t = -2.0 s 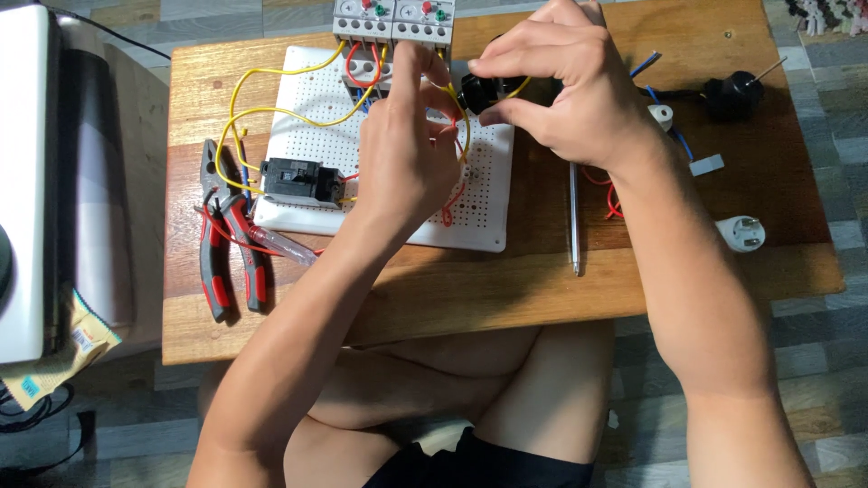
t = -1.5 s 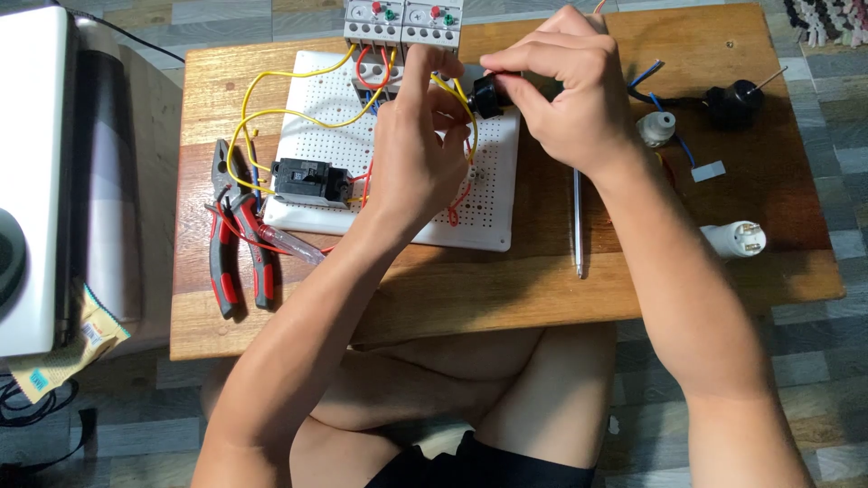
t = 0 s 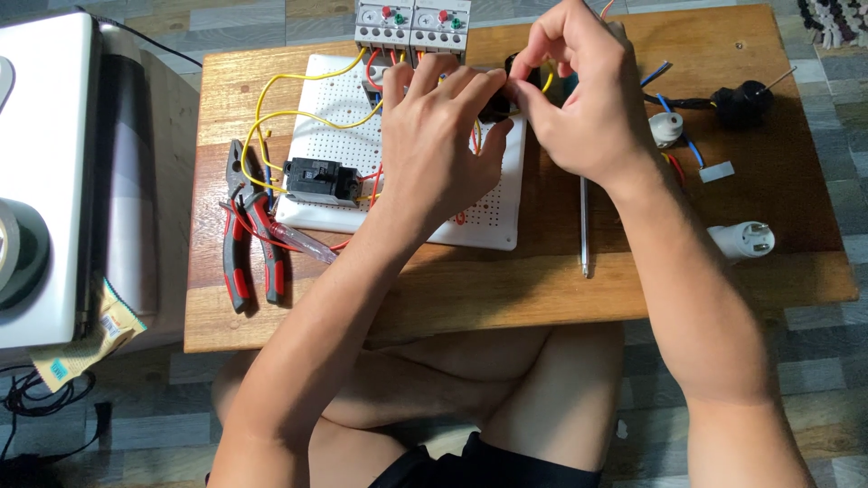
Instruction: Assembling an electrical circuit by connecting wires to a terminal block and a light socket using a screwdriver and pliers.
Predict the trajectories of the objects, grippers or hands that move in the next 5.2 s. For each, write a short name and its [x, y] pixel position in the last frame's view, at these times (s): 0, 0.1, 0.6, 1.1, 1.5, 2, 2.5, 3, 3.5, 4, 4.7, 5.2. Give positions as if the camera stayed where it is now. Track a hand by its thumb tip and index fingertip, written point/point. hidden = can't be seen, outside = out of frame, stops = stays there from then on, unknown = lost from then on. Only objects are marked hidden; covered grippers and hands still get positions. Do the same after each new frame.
black cylindrical light socket: [496, 104] [496, 104] [504, 99] [498, 117] [490, 119] [492, 119] [490, 121] [495, 121] [497, 126] [496, 130] [497, 135] [497, 137]
left hand: [496, 122]/[502, 82] [497, 122]/[501, 79] [488, 139]/[511, 57] [435, 124]/[448, 120] [464, 132]/[470, 122] [458, 121]/[472, 115] [455, 123]/[469, 119] [461, 117]/[466, 113] [452, 115]/[449, 114] [450, 121]/[448, 95] [431, 129]/[431, 102] [437, 130]/[448, 119]
right hand: [512, 84]/[533, 61] [514, 82]/[534, 61] [521, 86]/[527, 64] [524, 97]/[494, 103] [519, 95]/[491, 103] [510, 96]/[484, 100] [492, 128]/[475, 98] [496, 132]/[478, 99] [493, 146]/[489, 115] [486, 152]/[480, 119] [481, 164]/[478, 124] [498, 159]/[489, 121]

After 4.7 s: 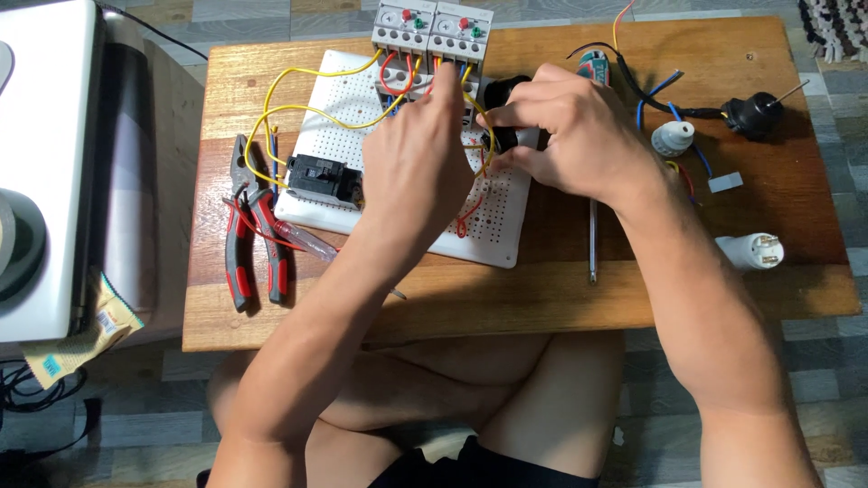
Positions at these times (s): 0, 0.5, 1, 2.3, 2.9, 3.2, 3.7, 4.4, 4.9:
black light socket with yellow lead: [503, 91] [503, 91] hidden hidden [571, 110] [551, 108] [542, 98] [517, 106] [515, 110]
left hand: [441, 129]/[443, 102] [448, 130]/[459, 120] [432, 133]/[441, 88] [540, 137]/[540, 119] [514, 131]/[531, 74] [519, 133]/[527, 78] [514, 128]/[528, 102] [509, 139]/[514, 76] [513, 141]/[518, 73]
right hand: [491, 165]/[489, 126] [508, 161]/[500, 123] [508, 164]/[487, 124] [526, 165]/[488, 118] [555, 132]/[541, 111] [547, 130]/[545, 123] [546, 120]/[547, 109] [546, 120]/[547, 110] [544, 117]/[552, 119]

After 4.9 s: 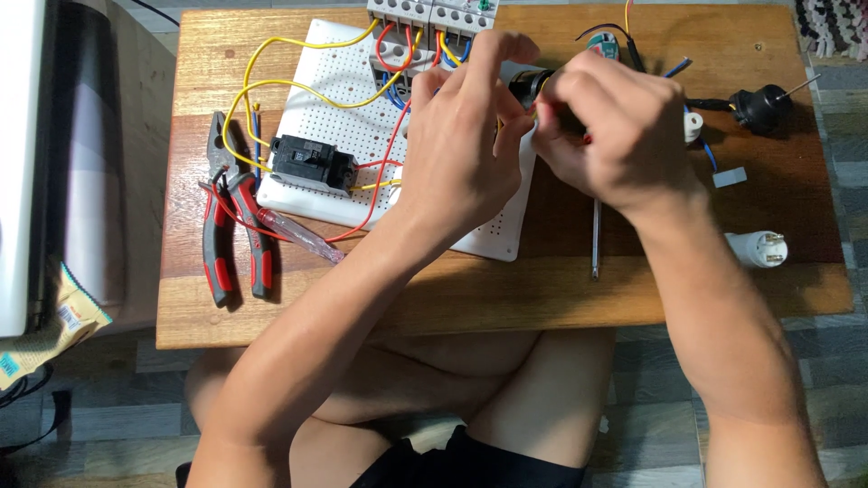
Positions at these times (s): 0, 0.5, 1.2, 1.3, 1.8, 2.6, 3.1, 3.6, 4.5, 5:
black light socket with yellow lead: [529, 88] [532, 89] [531, 87] [528, 86] [532, 86] [543, 86] [564, 91] [576, 109] [575, 113] [576, 91]
left hand: [512, 123]/[523, 47] [511, 120]/[517, 43] [506, 126]/[520, 44] [512, 116]/[518, 48] [515, 118]/[524, 56] [519, 127]/[533, 111] [532, 139]/[541, 137] [523, 134]/[536, 131] [519, 137]/[533, 134] [523, 134]/[532, 117]
right hand: [546, 97]/[555, 100] [551, 101]/[557, 92] [533, 110]/[534, 113] [535, 104]/[536, 105] [545, 105]/[552, 104] [539, 138]/[545, 49] [562, 125]/[558, 71] [567, 127]/[576, 87] [567, 142]/[563, 90] [579, 121]/[557, 46]

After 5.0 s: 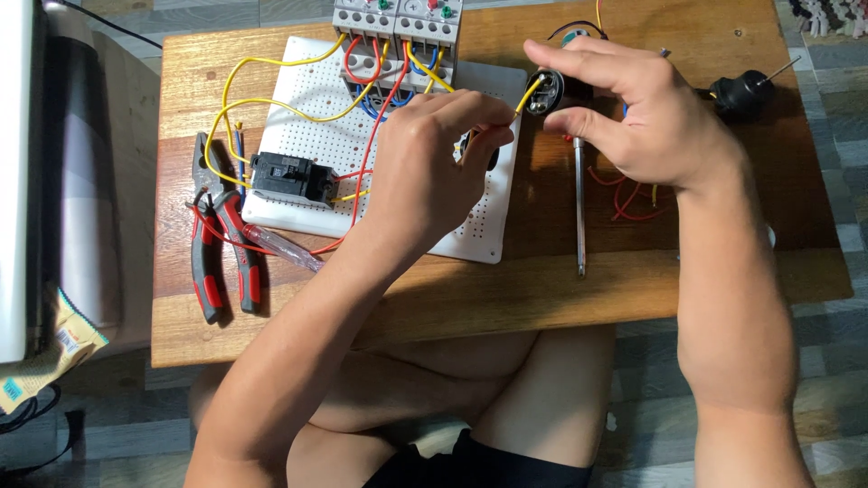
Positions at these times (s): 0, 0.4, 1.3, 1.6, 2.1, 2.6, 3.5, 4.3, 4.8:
black light socket with yellow lead: [549, 92] [557, 95] [545, 114] [544, 125] [543, 135] stops
left hand: [498, 138]/[505, 121] [504, 138]/[509, 137] [492, 135]/[491, 134] [486, 138]/[498, 138] [503, 141]/[505, 143] [509, 144]/[509, 141] [506, 142]/[518, 134] [499, 145]/[518, 143] [498, 144]/[504, 136]
right hand: [555, 122]/[527, 49] [548, 131]/[554, 72] [532, 150]/[527, 89] [529, 154]/[529, 108] [564, 150]/[528, 119] [531, 160]/[520, 118] [540, 160]/[523, 101] [541, 161]/[524, 110] [543, 167]/[530, 117]

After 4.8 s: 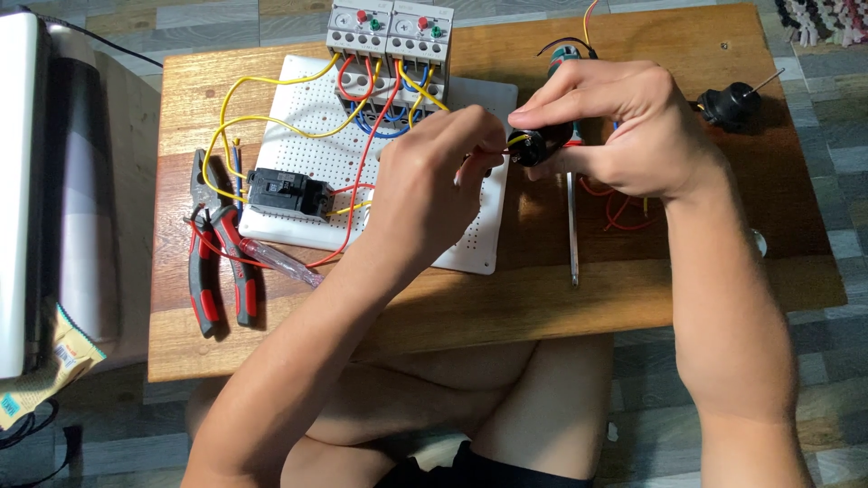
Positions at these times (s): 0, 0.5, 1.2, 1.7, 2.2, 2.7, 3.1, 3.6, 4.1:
black light socket with yellow lead: [534, 142] [537, 141] [535, 135] [529, 120] [527, 119] [519, 122] [519, 134] [521, 141] [528, 141]
left hand: [488, 152]/[493, 145] [501, 151]/[504, 137] [499, 163]/[502, 151] [494, 152]/[501, 141] [499, 156]/[507, 112] [514, 154]/[519, 96] [516, 167]/[526, 108] [516, 175]/[531, 80] [500, 167]/[528, 78]
right hand: [534, 174]/[519, 127] [537, 170]/[519, 123] [541, 162]/[510, 117] [535, 149]/[516, 103] [538, 143]/[521, 98] [541, 137]/[527, 87] [534, 158]/[522, 88] [554, 167]/[524, 79] [584, 109]/[565, 31]

